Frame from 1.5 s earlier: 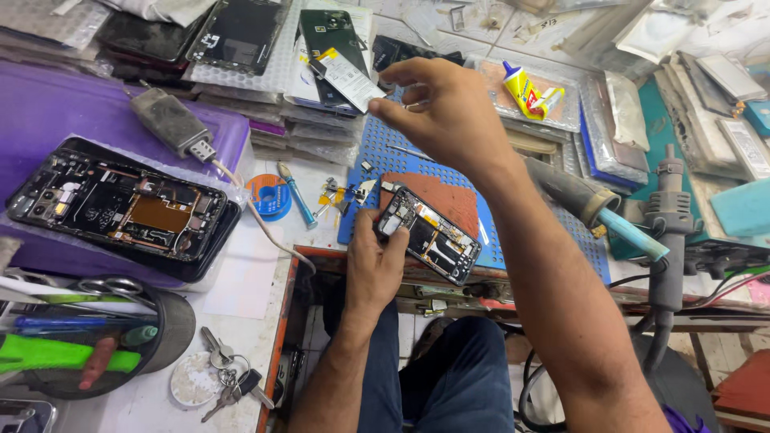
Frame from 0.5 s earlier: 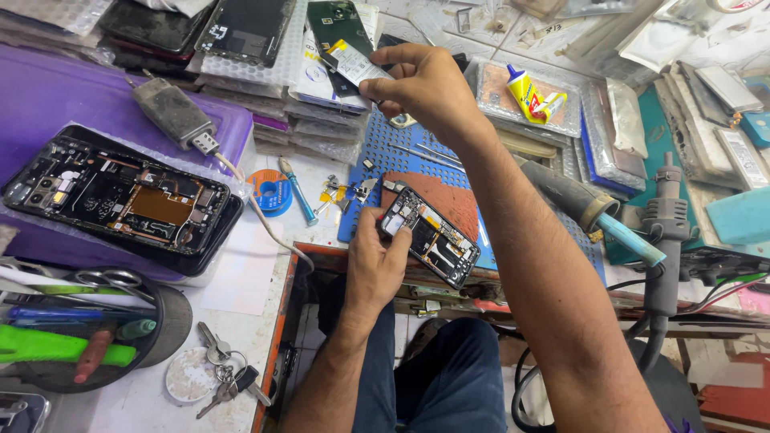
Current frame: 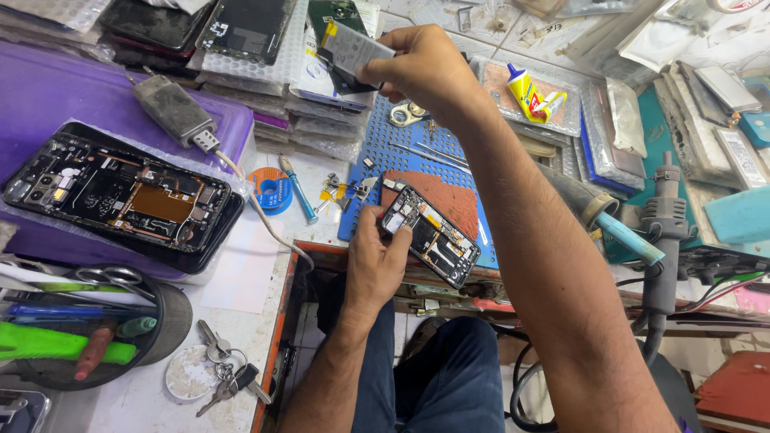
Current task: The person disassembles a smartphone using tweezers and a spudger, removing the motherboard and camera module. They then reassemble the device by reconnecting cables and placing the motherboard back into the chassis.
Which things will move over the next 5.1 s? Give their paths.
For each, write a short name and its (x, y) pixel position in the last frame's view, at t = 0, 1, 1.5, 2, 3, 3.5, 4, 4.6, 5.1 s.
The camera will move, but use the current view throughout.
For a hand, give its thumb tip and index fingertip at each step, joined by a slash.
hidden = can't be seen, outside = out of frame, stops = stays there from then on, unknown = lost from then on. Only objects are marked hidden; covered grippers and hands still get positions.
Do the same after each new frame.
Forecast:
silver phone battery with yellow tab: (357, 52) (494, 225) (442, 247) (434, 249) (435, 247) (435, 248) (434, 252) (433, 264) (431, 267)
opened black smartphone chassis: (430, 236) (429, 237) (427, 237) (427, 238) (426, 238) (430, 237) (432, 241) (426, 252) (425, 253)
left hand: (405, 226)/(395, 217) (406, 229)/(399, 212) (404, 229)/(400, 210) (403, 228)/(402, 212) (402, 228)/(397, 209) (401, 229)/(399, 208) (399, 235)/(401, 210) (425, 239)/(397, 213) (422, 238)/(396, 217)
right hand: (364, 73)/(365, 62) (504, 223)/(500, 202) (449, 242)/(445, 229) (440, 242)/(440, 228) (446, 245)/(446, 229) (495, 236)/(504, 213) (476, 260)/(468, 243) (466, 268)/(452, 260) (463, 270)/(449, 261)

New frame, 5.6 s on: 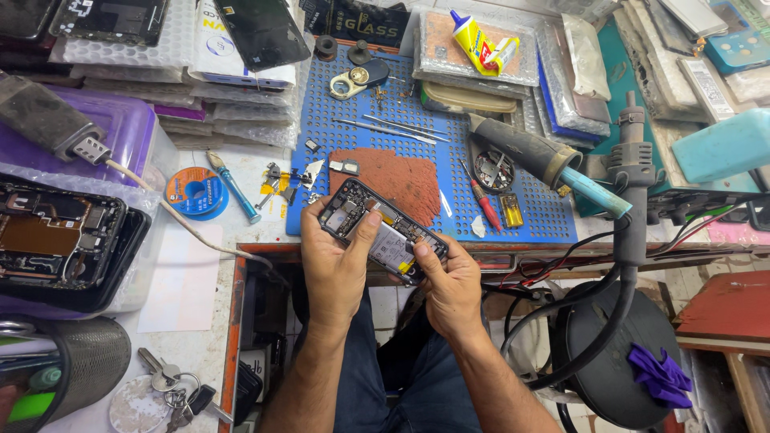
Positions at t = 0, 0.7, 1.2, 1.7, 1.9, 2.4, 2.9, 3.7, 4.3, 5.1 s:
silver phone battery with yellow tab: (387, 247) (394, 241) (393, 240) (393, 238) (390, 238) (391, 240) (398, 244) (397, 244) (380, 248) (372, 251)
left hand: (372, 216)/(345, 196) (390, 234)/(355, 194) (391, 238)/(351, 198) (348, 226)/(341, 196) (353, 226)/(337, 195) (361, 228)/(340, 198) (369, 237)/(345, 204) (364, 235)/(346, 205) (410, 249)/(362, 213) (403, 250)/(377, 220)
right hand: (425, 245)/(412, 236) (423, 257)/(445, 216) (418, 251)/(450, 214) (407, 260)/(451, 205) (403, 266)/(445, 202) (405, 268)/(449, 202) (420, 245)/(451, 205) (429, 245)/(451, 208) (420, 253)/(445, 212) (416, 259)/(441, 220)

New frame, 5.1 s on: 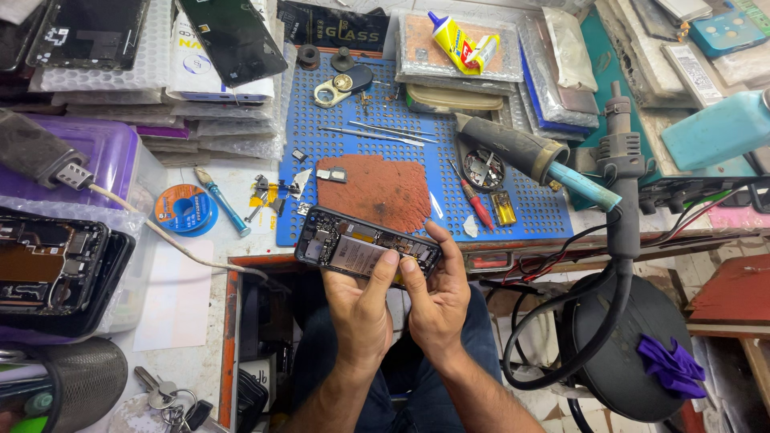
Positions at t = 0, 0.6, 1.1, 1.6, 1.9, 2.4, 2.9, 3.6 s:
silver phone battery with yellow tab: (362, 259) (355, 261) (368, 248) (416, 277) (415, 269) (409, 263) (391, 252) (392, 252)
opened black smartphone chassis: (367, 249) (359, 251) (369, 239) (407, 269) (408, 265) (404, 260) (386, 248) (386, 250)
left hand: (392, 256)/(365, 229) (390, 257)/(353, 232) (385, 255)/(361, 221) (391, 304)/(345, 224) (387, 287)/(367, 270) (374, 278)/(368, 269) (366, 270)/(364, 262) (369, 273)/(361, 263)
right hand: (407, 264)/(429, 224) (401, 271)/(420, 231) (412, 264)/(424, 225) (449, 269)/(435, 240) (449, 255)/(433, 230) (444, 246)/(432, 222) (405, 265)/(407, 254) (400, 271)/(395, 273)

